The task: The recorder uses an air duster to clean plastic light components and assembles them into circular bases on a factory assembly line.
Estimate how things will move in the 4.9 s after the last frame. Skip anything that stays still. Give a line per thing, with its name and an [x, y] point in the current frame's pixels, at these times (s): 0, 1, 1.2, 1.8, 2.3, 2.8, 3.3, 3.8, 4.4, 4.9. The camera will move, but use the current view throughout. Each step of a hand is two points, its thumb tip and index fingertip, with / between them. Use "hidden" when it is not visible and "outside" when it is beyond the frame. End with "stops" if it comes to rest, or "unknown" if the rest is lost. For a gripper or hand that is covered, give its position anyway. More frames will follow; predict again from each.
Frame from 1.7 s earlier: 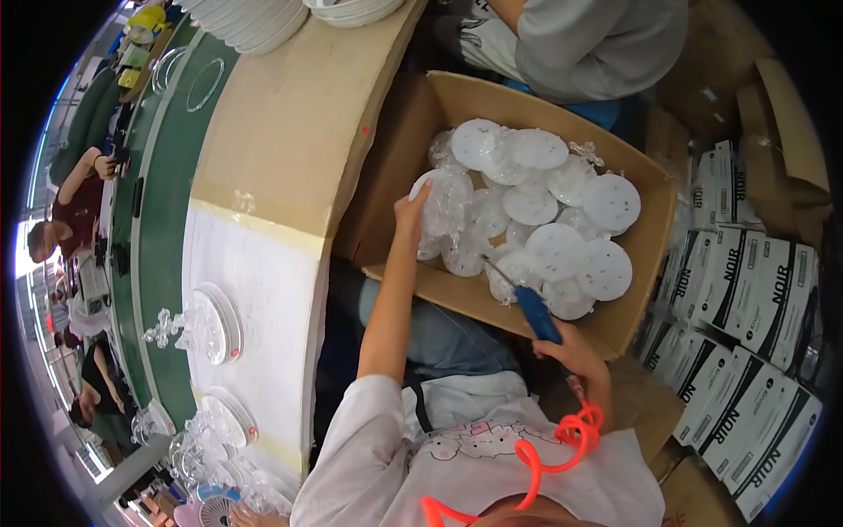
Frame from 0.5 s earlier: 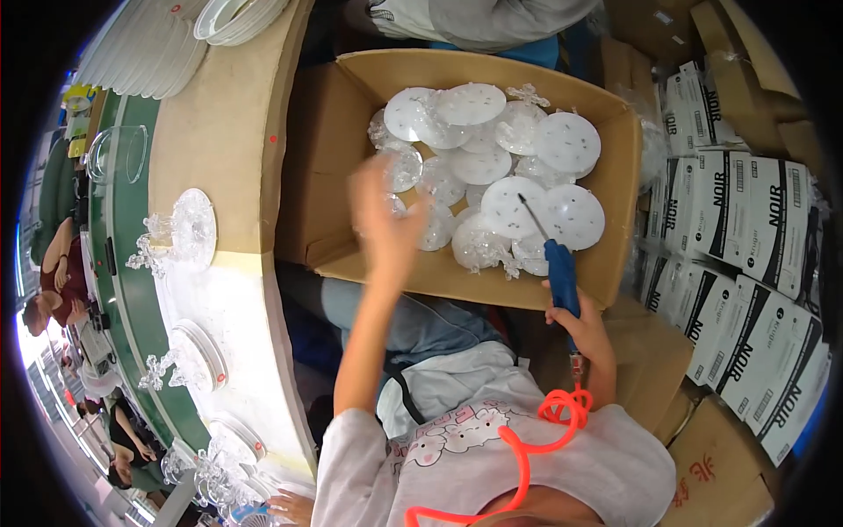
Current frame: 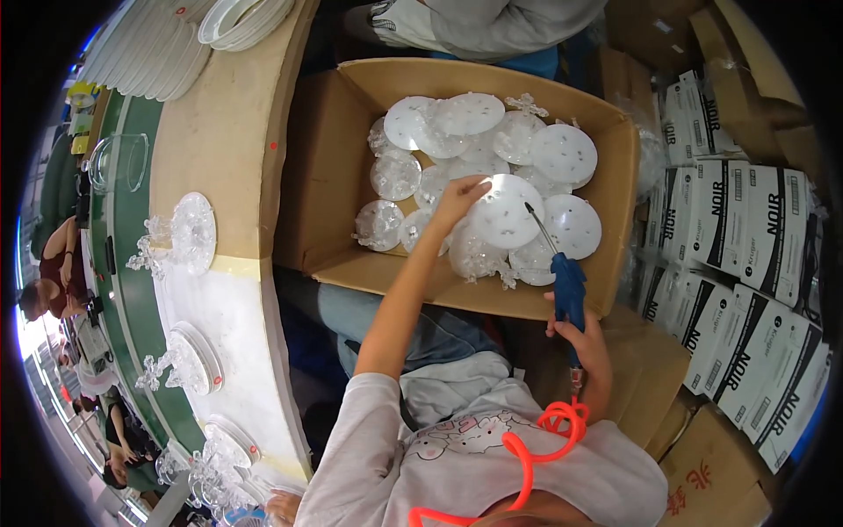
blue air duster gun with orange coiled hose: [569, 290] [446, 258] [438, 260] [450, 295] [452, 276] [449, 261] [457, 267] [462, 262] [556, 267] [533, 266]
clear plastic ornament on white disc: [506, 211] [401, 183] [389, 182] [392, 164] [377, 182] [378, 187] [377, 183] [380, 182] [336, 184] [207, 141]
left hand: [488, 186]/[489, 179] [374, 177]/[417, 166] [360, 178]/[403, 160] [355, 164]/[387, 150] [342, 177]/[371, 161] [346, 180]/[373, 167] [343, 182]/[370, 167] [345, 180]/[373, 166] [273, 198]/[314, 147] [177, 166]/[193, 133]
right hand: [559, 324]/[553, 296] [449, 290]/[448, 265] [444, 292]/[441, 269] [462, 324]/[457, 309] [462, 301]/[456, 282] [459, 290]/[447, 271] [465, 297]/[456, 278] [470, 292]/[461, 275] [543, 309]/[532, 274] [524, 310]/[510, 275]

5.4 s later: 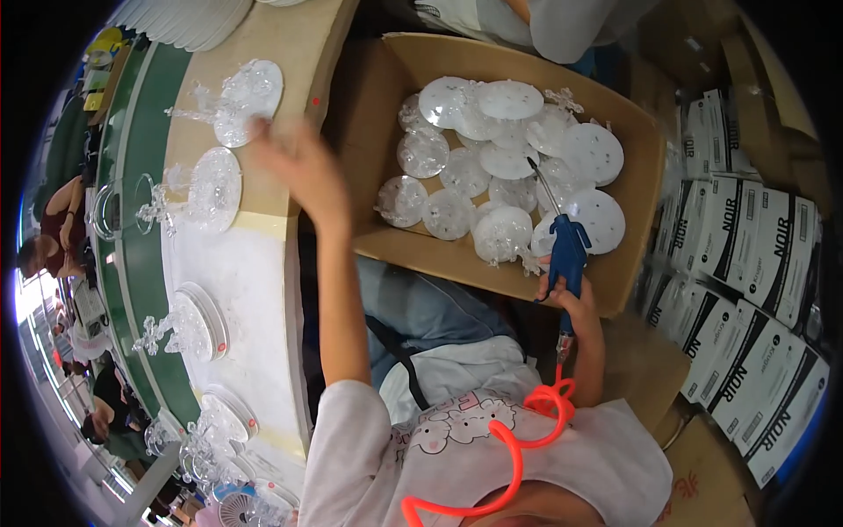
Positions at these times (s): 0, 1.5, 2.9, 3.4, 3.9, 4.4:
blue air duster gun with orange coiled hose: [568, 256] [563, 249] [468, 243] [475, 234] [449, 244] [473, 246]
clear plastic ornament on white disc: [502, 233] [499, 232] [404, 158] [397, 161] [390, 166] hidden
left hand: [310, 117]/[281, 110] [511, 209]/[508, 208] [372, 148]/[394, 141] [366, 156]/[382, 146] [363, 157]/[381, 150] unknown
right hand: [556, 294]/[546, 261] [551, 288]/[543, 254] [477, 272]/[475, 250] [484, 262]/[484, 244] [466, 274]/[466, 253] [486, 277]/[485, 253]

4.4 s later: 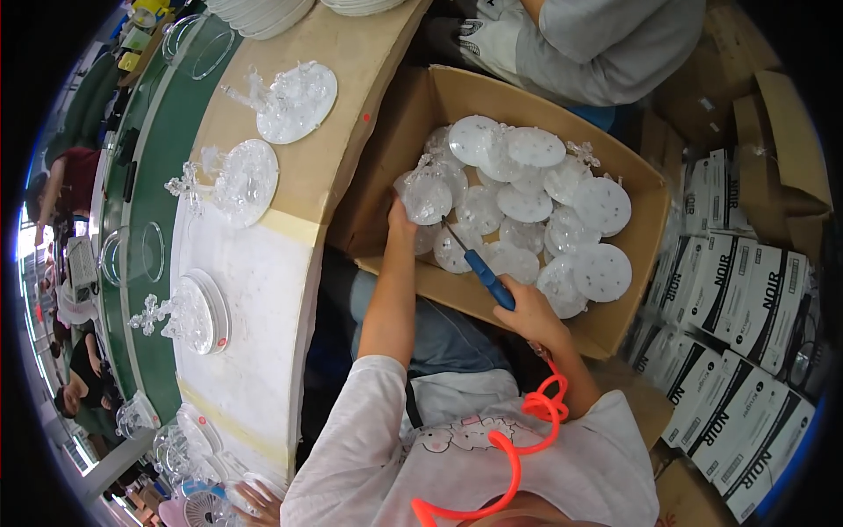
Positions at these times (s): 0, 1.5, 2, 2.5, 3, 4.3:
blue air duster gun with orange coiled hose: [490, 279] [508, 273] [604, 270] [555, 259] [557, 269] [594, 294]
clear plastic ornament on white disc: hidden [435, 193] [414, 213] [253, 272] [261, 273] [261, 273]
right hand: [499, 310]/[500, 287] [508, 304]/[503, 289] [587, 297]/[580, 270] [543, 290]/[534, 264] [543, 298]/[536, 274] [578, 317]/[575, 293]

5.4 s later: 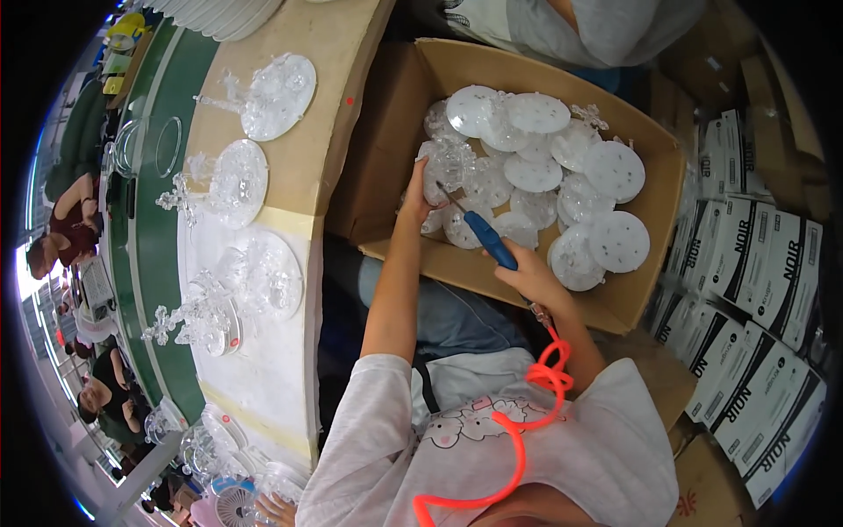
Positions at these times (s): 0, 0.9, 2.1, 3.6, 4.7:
blue air duster gun with orange coiled hose: [490, 240] [516, 239] [531, 238] [559, 241] [557, 237]
clear plastic ornament on white disc: [445, 169] [433, 170] [446, 175] [238, 212] [197, 129]
left hand: [422, 157]/[437, 162] [405, 157]/[432, 155] [419, 156]/[443, 159] [180, 268]/[199, 215] [159, 124]/[176, 127]
right hand: [499, 272]/[490, 252] [519, 269]/[508, 250] [530, 271]/[519, 254] [548, 275]/[536, 249] [545, 266]/[538, 243]

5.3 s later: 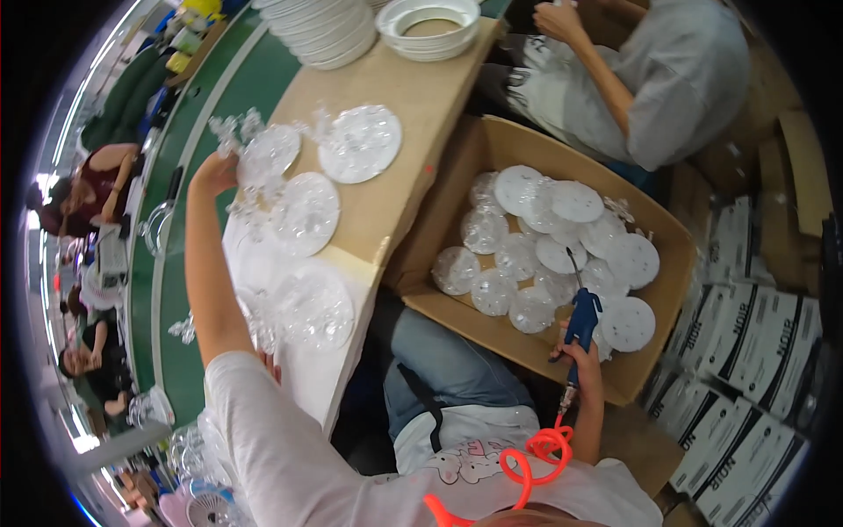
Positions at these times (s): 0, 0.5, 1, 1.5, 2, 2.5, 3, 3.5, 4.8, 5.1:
blue air duster gun with orange coiled hose: [581, 321] [589, 329] [595, 350] [576, 356] [534, 354] [542, 341] [530, 328] [522, 330] [516, 336] [527, 319]
clear plastic ornament on white disc: [577, 202] [577, 202] [570, 201] [534, 221] [507, 250] [464, 253] [455, 251] [453, 252] [448, 244] [465, 244]
left hand: [232, 147]/[242, 150] [299, 47]/[290, 25] [585, 227]/[587, 199] [517, 209]/[523, 213] [480, 226]/[500, 229] [453, 221]/[463, 232] [439, 222]/[450, 230] [436, 223]/[446, 229] [434, 221]/[438, 228] [440, 219]/[452, 228]
right hand: [566, 345]/[563, 325] [572, 351]/[570, 331] [580, 372]/[580, 350] [568, 384]/[567, 356] [533, 381]/[535, 362] [540, 371]/[536, 351] [534, 356]/[532, 338] [530, 358]/[521, 340] [524, 364]/[523, 346] [530, 346]/[532, 330]

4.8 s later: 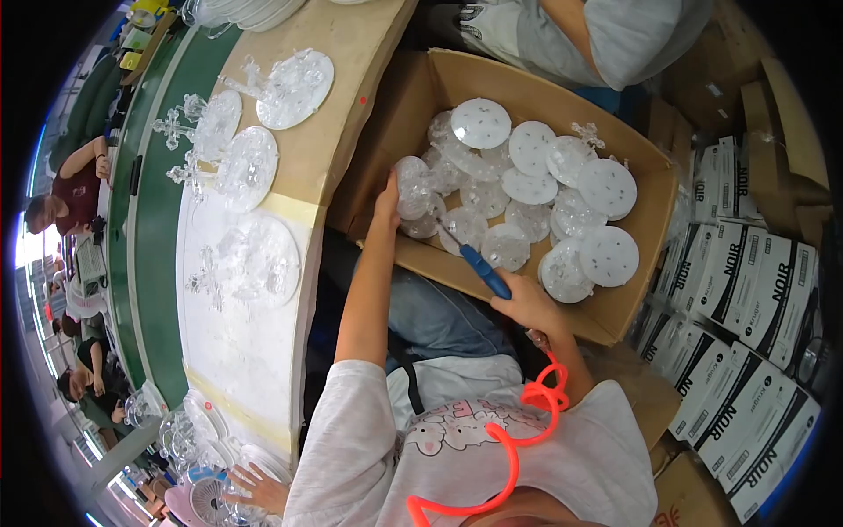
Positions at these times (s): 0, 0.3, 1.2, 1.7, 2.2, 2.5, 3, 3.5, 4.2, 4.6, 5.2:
blue air duster gun with orange coiled hose: [486, 271] [498, 253] [448, 233] [451, 256] [451, 243] hidden hidden hidden hidden hidden hidden
clear plastic ornament on white disc: [415, 188] [431, 185] [354, 269] [360, 280] [373, 309] [422, 306] [423, 291] [444, 286] [426, 287] [431, 268] [349, 361]
left hand: [396, 166]/[404, 174] [401, 162]/[416, 171] [324, 277]/[343, 294] [323, 280]/[341, 302] [323, 299]/[350, 317] [411, 278]/[406, 294] [437, 254]/[412, 274] [447, 245]/[426, 270] [430, 252]/[421, 274] [404, 233]/[419, 251] [293, 365]/[322, 346]
right hand: [498, 301]/[496, 282] [503, 282]/[504, 265] [458, 229]/[457, 226] [455, 266]/[451, 242] [460, 213]/[450, 189] [420, 422]/[391, 411] [369, 526]/[351, 507] outside outside outside [413, 100]/[402, 88]

